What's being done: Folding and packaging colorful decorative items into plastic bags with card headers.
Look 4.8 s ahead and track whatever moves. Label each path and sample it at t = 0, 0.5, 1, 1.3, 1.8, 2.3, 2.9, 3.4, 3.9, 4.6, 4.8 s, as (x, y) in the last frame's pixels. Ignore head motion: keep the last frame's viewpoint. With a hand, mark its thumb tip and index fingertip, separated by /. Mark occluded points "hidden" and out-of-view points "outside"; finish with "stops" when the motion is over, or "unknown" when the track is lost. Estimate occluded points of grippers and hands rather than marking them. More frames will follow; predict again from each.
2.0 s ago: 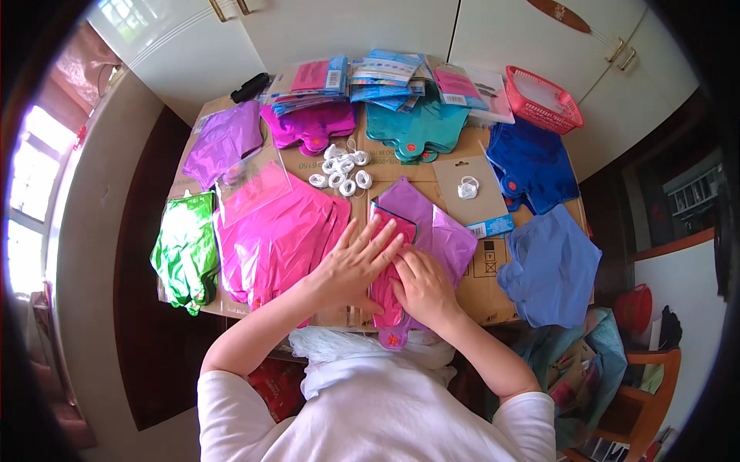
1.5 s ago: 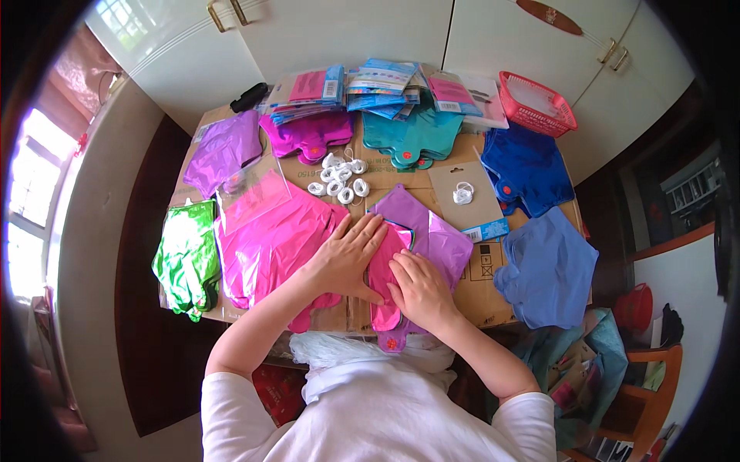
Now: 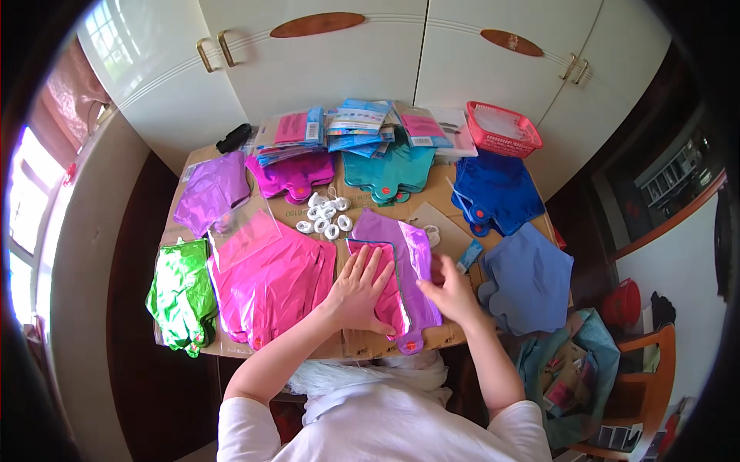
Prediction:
left hand: (394, 330)/(390, 260) (394, 330)/(383, 270) (378, 298)/(375, 270) (368, 257)/(361, 252) (363, 263)/(356, 258) (362, 261)/(360, 253) (382, 259)/(392, 238) (388, 277)/(389, 230) (388, 277)/(390, 228) (387, 278)/(390, 228) (372, 259)/(372, 214)
right hand: (418, 281)/(428, 258) (397, 292)/(400, 271) (391, 297)/(393, 275) (390, 298)/(392, 277) (388, 300)/(389, 286) (388, 300)/(389, 287) (386, 305)/(387, 290) (408, 337)/(399, 316) (410, 281)/(407, 269) (392, 305)/(400, 299) (394, 305)/(395, 299)

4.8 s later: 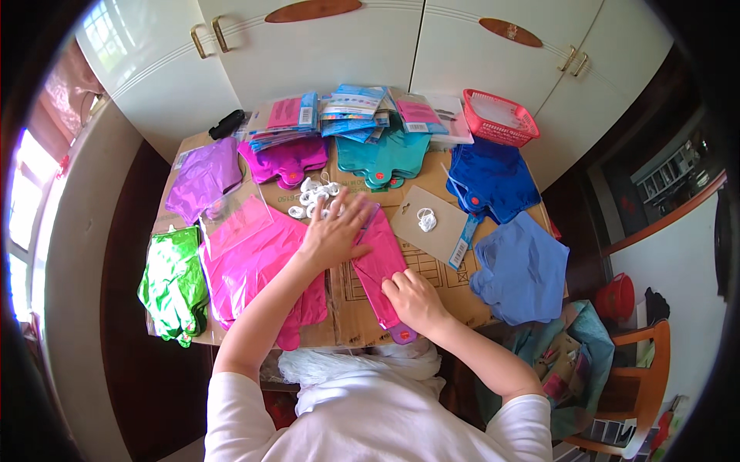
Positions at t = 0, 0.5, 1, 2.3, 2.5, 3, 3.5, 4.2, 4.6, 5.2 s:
pink and purple foil balloon bundle: (380, 266) (378, 263) (377, 264) (395, 296) (394, 298) (401, 303) (396, 303) stops
left hand: (366, 246)/(367, 200) (363, 258)/(346, 247) (374, 269)/(358, 268) (362, 287)/(377, 274) (358, 291)/(379, 275) (361, 295)/(381, 277) (353, 300)/(373, 276) (352, 283)/(351, 275) (349, 301)/(362, 280) (377, 345)/(383, 307)
right hand: (388, 293)/(390, 287) (387, 292)/(388, 284) (389, 291)/(379, 275) (389, 293)/(392, 271) (397, 292)/(397, 269) (408, 281)/(396, 274) (407, 282)/(396, 277) (409, 284)/(395, 277) (410, 283)/(396, 278) (412, 297)/(395, 279)

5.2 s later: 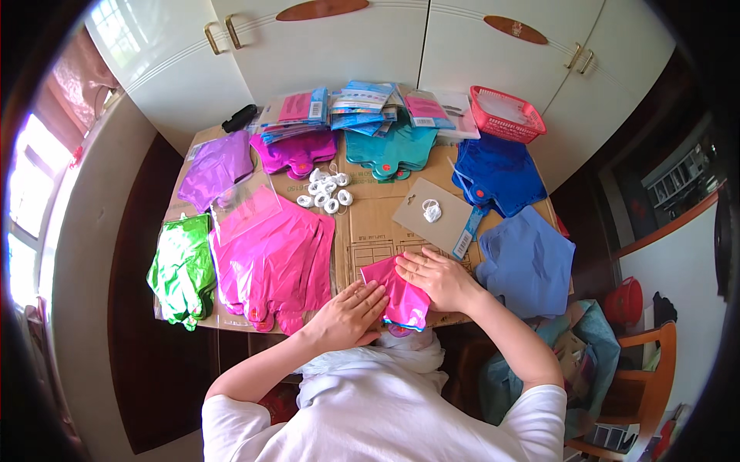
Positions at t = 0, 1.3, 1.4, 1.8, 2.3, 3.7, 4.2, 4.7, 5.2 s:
pink and purple foil balloon bundle: (398, 293) (381, 288) (381, 283) (387, 273) (389, 271) (395, 282) (394, 285) (393, 285) (398, 333)
left hand: (379, 333)/(386, 295) (359, 281)/(361, 280) (360, 281)/(360, 280) (370, 262)/(365, 260) (370, 261)/(364, 255) (366, 271)/(369, 258) (368, 282)/(373, 268) (368, 291)/(374, 272) (460, 252)/(459, 243)
right hand: (415, 287)/(399, 268) (404, 274)/(398, 273) (403, 273)/(400, 272) (401, 255)/(401, 253) (400, 246)/(400, 243) (409, 249)/(406, 251) (398, 267)/(391, 255) (394, 295)/(392, 260) (412, 331)/(402, 312)

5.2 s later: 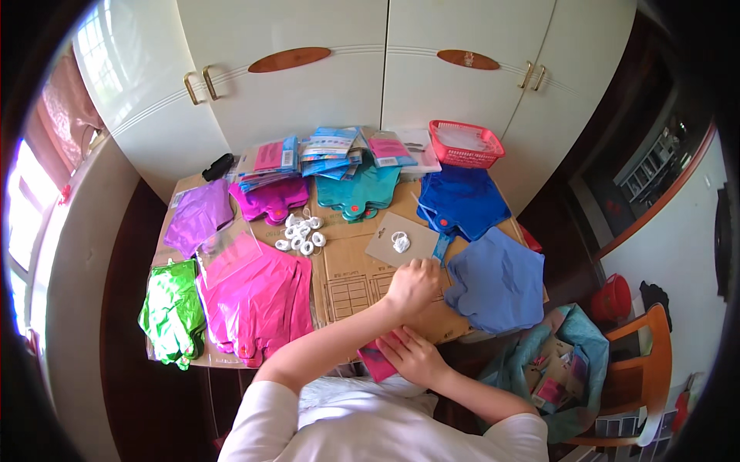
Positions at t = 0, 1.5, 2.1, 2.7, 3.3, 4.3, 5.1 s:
pink and purple foil balloon bundle: (380, 359) (388, 273) (373, 282) (365, 319) (363, 320) (367, 323) (363, 312)
cardboard backing card with blue flap: (408, 245) (368, 310) (363, 316) (370, 306) (369, 308) (368, 313) (355, 304)
white ribbon coil: (400, 243) (364, 310) (355, 322) hidden hidden hidden hidden
left hand: (431, 279)/(429, 271) (342, 344)/(356, 320) (341, 344)/(351, 334) (344, 349)/(351, 335) (359, 364)/(358, 337) (350, 352)/(358, 338) (373, 343)/(371, 337)
right hand: (393, 357)/(382, 340) (386, 276)/(380, 273) (373, 286)/(368, 281) (366, 324)/(362, 308) (350, 316)/(336, 295) (353, 314)/(336, 290) (320, 208)/(317, 199)

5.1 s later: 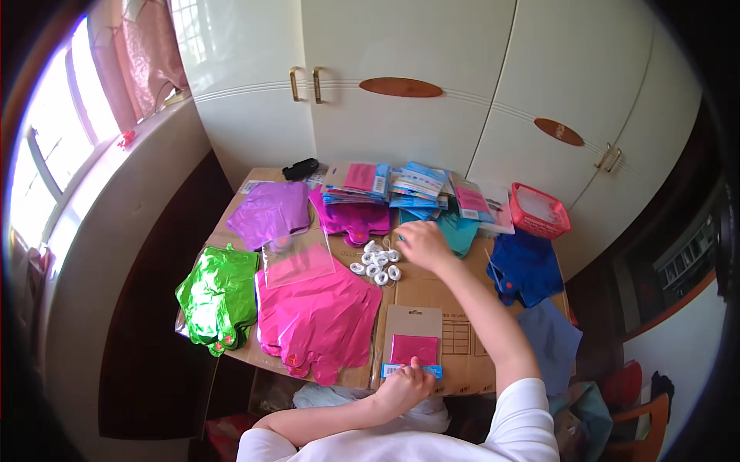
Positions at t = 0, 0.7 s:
right hand: (399, 242)/(398, 232) (336, 242)/(323, 234)

